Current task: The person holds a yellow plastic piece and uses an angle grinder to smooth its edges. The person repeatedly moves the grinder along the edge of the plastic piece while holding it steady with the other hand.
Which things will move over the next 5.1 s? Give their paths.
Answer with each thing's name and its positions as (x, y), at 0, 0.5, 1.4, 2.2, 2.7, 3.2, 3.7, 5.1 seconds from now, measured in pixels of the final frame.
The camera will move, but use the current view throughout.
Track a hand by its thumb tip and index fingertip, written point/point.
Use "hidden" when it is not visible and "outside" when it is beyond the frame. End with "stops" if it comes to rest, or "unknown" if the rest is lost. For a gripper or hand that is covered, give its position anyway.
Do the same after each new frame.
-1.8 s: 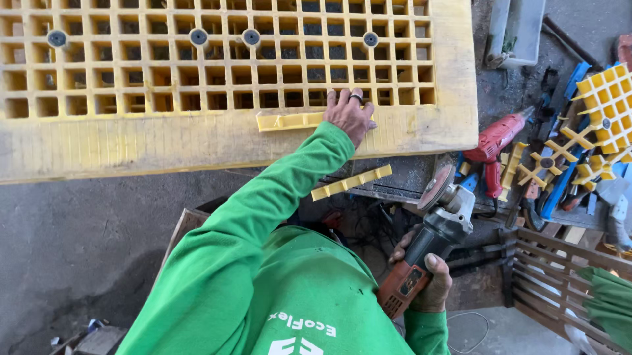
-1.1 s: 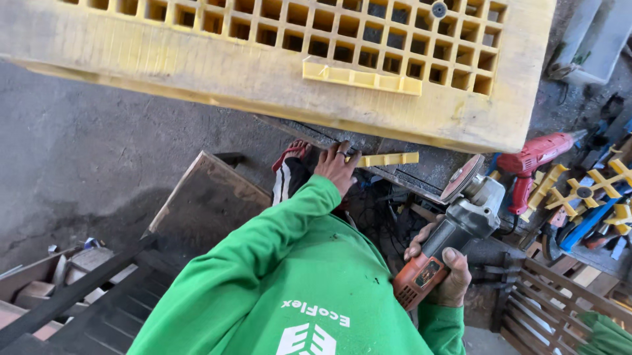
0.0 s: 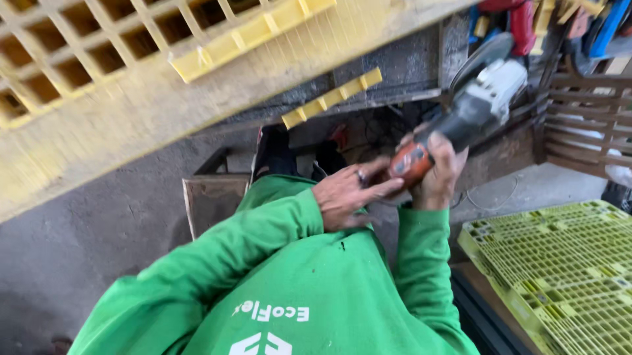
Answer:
angle grinder: (460, 118) (406, 128) (380, 135) (378, 132) (390, 130) (386, 138) (391, 132) (376, 148)
ribbed yellow plastic strip: (332, 99) (332, 99) (342, 105) (342, 108) (343, 107) (341, 114) (341, 112) (350, 108)
left hand: (369, 213)/(395, 173) (371, 194)/(396, 173) (328, 145)/(314, 132) (326, 134)/(316, 140) (325, 137)/(314, 142) (321, 133)/(307, 138) (319, 130)/(306, 133) (326, 119)/(311, 123)
right hand: (437, 137)/(428, 125) (387, 139)/(403, 126) (364, 154)/(380, 136) (363, 152)/(380, 133) (373, 151)/(391, 134) (373, 157)/(393, 143) (378, 151)/(396, 137) (360, 167)/(379, 153)

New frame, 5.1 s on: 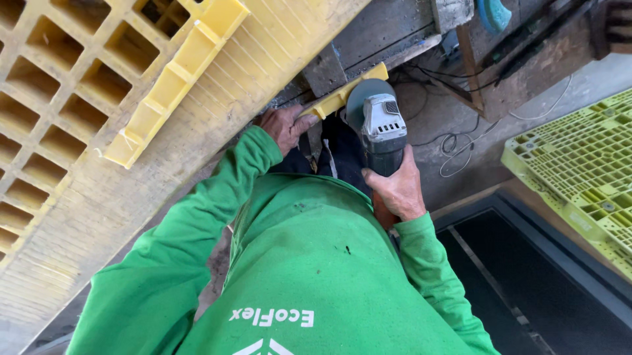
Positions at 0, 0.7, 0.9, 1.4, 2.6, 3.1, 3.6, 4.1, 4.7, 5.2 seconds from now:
angle grinder: (382, 141) (388, 134) (388, 135) (384, 128) (393, 124) (384, 134) (388, 132) (367, 138) stops
right hand: (366, 170)/(388, 144) (369, 159)/(394, 134) (368, 161)/(394, 139) (370, 156)/(398, 133) (377, 154)/(405, 134) (373, 159)/(400, 139) (376, 163)/(404, 137) (357, 171)/(383, 141) (360, 169)/(387, 143) (365, 171)/(392, 140)

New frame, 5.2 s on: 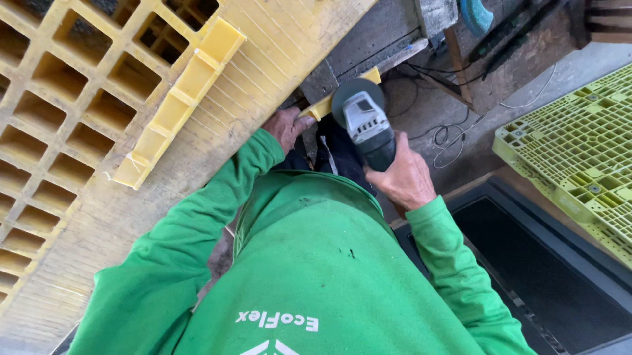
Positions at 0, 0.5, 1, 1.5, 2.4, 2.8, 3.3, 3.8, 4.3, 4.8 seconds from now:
angle grinder: (371, 138) (390, 131) (376, 137) (376, 138) (381, 131) (377, 141) (371, 140) (361, 132) (373, 127) (412, 108)
right hand: (369, 167)/(393, 135) (378, 164)/(404, 133) (372, 170)/(397, 139) (369, 172)/(394, 146) (371, 169)/(398, 144) (371, 171)/(398, 146) (365, 175)/(388, 141) (360, 166)/(382, 129) (369, 162)/(399, 131) (401, 143)/(430, 125)

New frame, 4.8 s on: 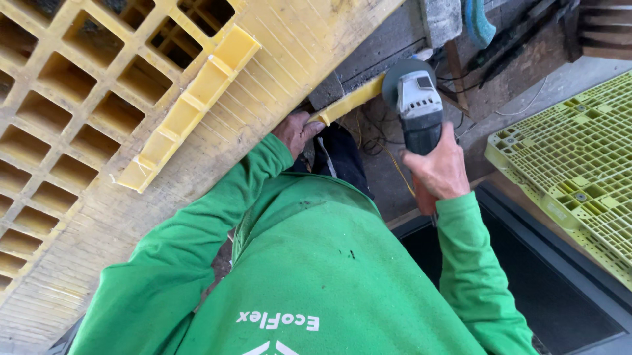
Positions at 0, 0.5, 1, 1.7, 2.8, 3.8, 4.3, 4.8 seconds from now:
angle grinder: (419, 120) (400, 131) (395, 131) (394, 137) (386, 141) (439, 152) (407, 138) (376, 134)
ribbed yellow plastic strip: (350, 101) (349, 99) (346, 101) (347, 98) (345, 93) (346, 95) (335, 87) (340, 90)
left hand: (323, 125)/(308, 130) (323, 127)/(307, 129) (320, 126)/(305, 129) (318, 122)/(305, 129) (319, 112)/(304, 125) (317, 139)/(316, 134) (309, 125)/(292, 100) (311, 124)/(298, 106)
right hand: (407, 154)/(435, 138) (387, 165)/(411, 139) (386, 164)/(407, 134) (381, 168)/(416, 131) (380, 170)/(405, 143) (412, 183)/(434, 152) (386, 168)/(408, 135) (365, 166)/(389, 138)

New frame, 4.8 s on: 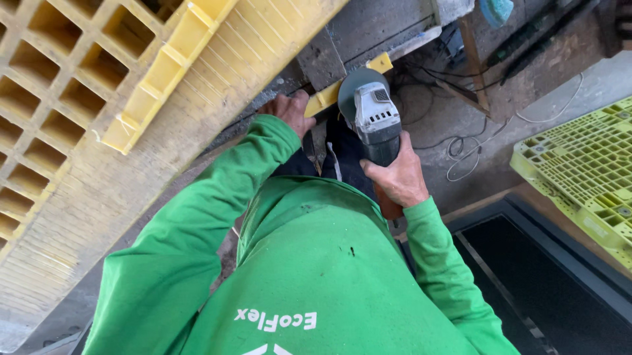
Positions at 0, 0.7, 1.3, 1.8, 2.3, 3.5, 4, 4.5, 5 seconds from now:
angle grinder: (376, 131) (391, 128) (393, 125) (393, 127) (394, 125) (407, 122) (400, 127) (405, 113) (408, 110)
right hand: (365, 163)/(389, 135) (377, 156)/(402, 132) (378, 156)/(401, 131) (378, 155)/(401, 133) (378, 155)/(402, 132) (388, 150)/(417, 130) (386, 157)/(414, 132) (390, 148)/(416, 124) (393, 145)/(422, 122)

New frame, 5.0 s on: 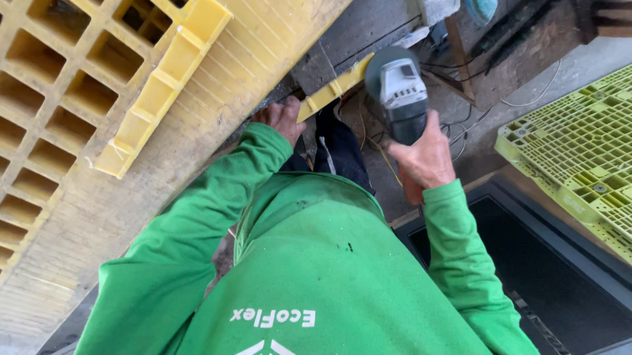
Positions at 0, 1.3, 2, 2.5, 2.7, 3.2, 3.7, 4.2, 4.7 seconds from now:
angle grinder: (404, 108) (397, 122) (378, 129) (408, 117) (412, 130) (385, 134) (385, 130) (379, 143) (405, 125)
right hand: (389, 144)/(418, 120) (382, 155)/(408, 131) (374, 159)/(399, 129) (391, 151)/(419, 129) (393, 157)/(417, 133) (373, 165)/(397, 136) (370, 167)/(388, 138) (371, 166)/(389, 128) (389, 154)/(415, 131)

